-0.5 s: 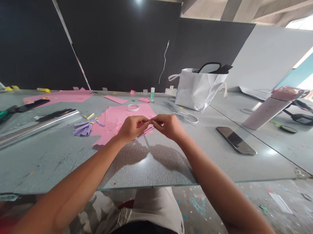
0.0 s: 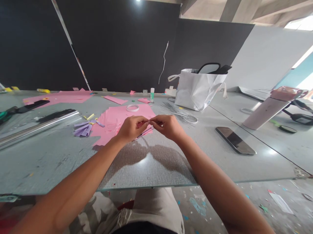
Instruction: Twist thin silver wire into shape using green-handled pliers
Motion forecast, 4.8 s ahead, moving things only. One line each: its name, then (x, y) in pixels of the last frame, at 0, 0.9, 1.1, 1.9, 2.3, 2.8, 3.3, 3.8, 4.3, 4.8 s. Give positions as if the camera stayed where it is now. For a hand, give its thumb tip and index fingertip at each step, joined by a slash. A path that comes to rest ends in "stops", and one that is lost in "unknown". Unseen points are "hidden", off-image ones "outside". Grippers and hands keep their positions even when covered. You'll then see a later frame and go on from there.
pink paper strip: (149, 122) (154, 113) (154, 111) (124, 107) (131, 105) (126, 106) (127, 110) (126, 109) (123, 107) (122, 109)
left hand: (150, 123)/(149, 125) (147, 120)/(150, 122) (148, 118)/(153, 118) (108, 119)/(111, 120) (112, 132)/(111, 132) (120, 120)/(115, 120) (121, 121)/(118, 121) (121, 120)/(120, 121) (119, 117)/(118, 119) (119, 117)/(116, 119)
right hand: (152, 123)/(148, 125) (212, 176)/(224, 185) (215, 179)/(225, 187) (129, 102)/(131, 106) (129, 106)/(129, 109) (125, 107)/(126, 112) (128, 110)/(129, 114) (124, 110)/(127, 115) (122, 114)/(123, 116) (121, 116)/(120, 118)

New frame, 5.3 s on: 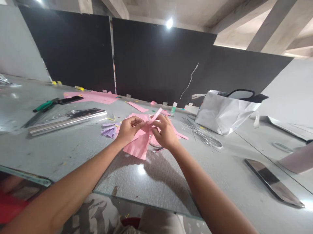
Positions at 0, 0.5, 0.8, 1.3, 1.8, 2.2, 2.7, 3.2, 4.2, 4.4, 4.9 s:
pleated pink paper bow: (141, 138) (142, 140) (142, 140) (141, 142) (139, 132) (140, 132) (139, 127) (154, 129) stops
left hand: (147, 123)/(144, 124) (148, 124)/(146, 126) (148, 125)/(147, 127) (148, 125)/(147, 126) (137, 115)/(136, 116) (144, 121)/(141, 116) (143, 114)/(140, 113) (156, 124)/(150, 122) (152, 129)/(150, 128) (152, 128)/(149, 126) (149, 121)/(150, 117)
right hand: (153, 127)/(146, 127) (147, 126)/(146, 127) (148, 128)/(147, 128) (148, 126)/(146, 126) (144, 133)/(146, 134) (146, 134)/(146, 134) (157, 125)/(156, 130) (157, 119)/(161, 127) (163, 130)/(159, 118) (159, 128)/(161, 115) (161, 122)/(161, 122)

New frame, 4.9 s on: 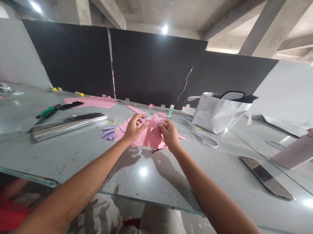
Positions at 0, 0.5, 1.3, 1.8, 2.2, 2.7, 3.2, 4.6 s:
pleated pink paper bow: (153, 133) (145, 124) (125, 116) (126, 115) (131, 114) (128, 120) (126, 121) (132, 126)
left hand: (148, 124)/(148, 120) (135, 113)/(136, 112) (127, 120)/(129, 121) unknown
right hand: (158, 124)/(159, 124) (154, 116)/(154, 119) (140, 111)/(141, 114) (142, 108)/(141, 111) (145, 107)/(144, 109) (140, 112)/(141, 113) (137, 118)/(137, 120) (137, 114)/(139, 117)

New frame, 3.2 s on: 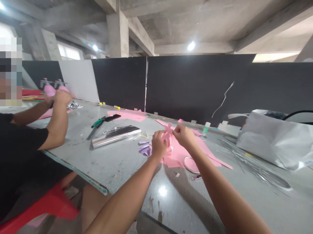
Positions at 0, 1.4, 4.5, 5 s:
pleated pink paper bow: (168, 136) (176, 142) (96, 130) (96, 130)
left hand: (164, 140)/(166, 132) (173, 137)/(173, 136) (189, 151)/(189, 164) (188, 145)/(183, 159)

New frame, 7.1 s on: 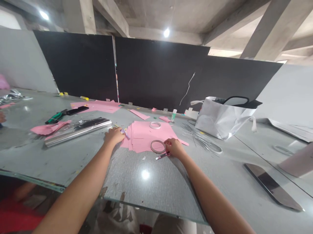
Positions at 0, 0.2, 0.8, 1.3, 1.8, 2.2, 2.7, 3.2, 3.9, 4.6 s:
pleated purple paper bow: (121, 133) (122, 133) (83, 117) (68, 129) stops
left hand: (124, 133)/(123, 131) (124, 134)/(123, 131) (84, 117)/(81, 114) (98, 116)/(102, 114) (137, 141)/(142, 141) (133, 140)/(139, 139) (133, 139)/(139, 138) (132, 138)/(138, 137) (134, 135)/(137, 133) (134, 136)/(138, 136)

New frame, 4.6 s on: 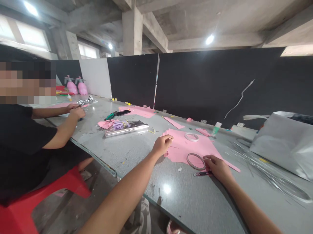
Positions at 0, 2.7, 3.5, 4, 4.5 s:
right hand: (206, 159)/(203, 161) outside (256, 173)/(252, 171) (264, 171)/(258, 169) (265, 175)/(259, 172)

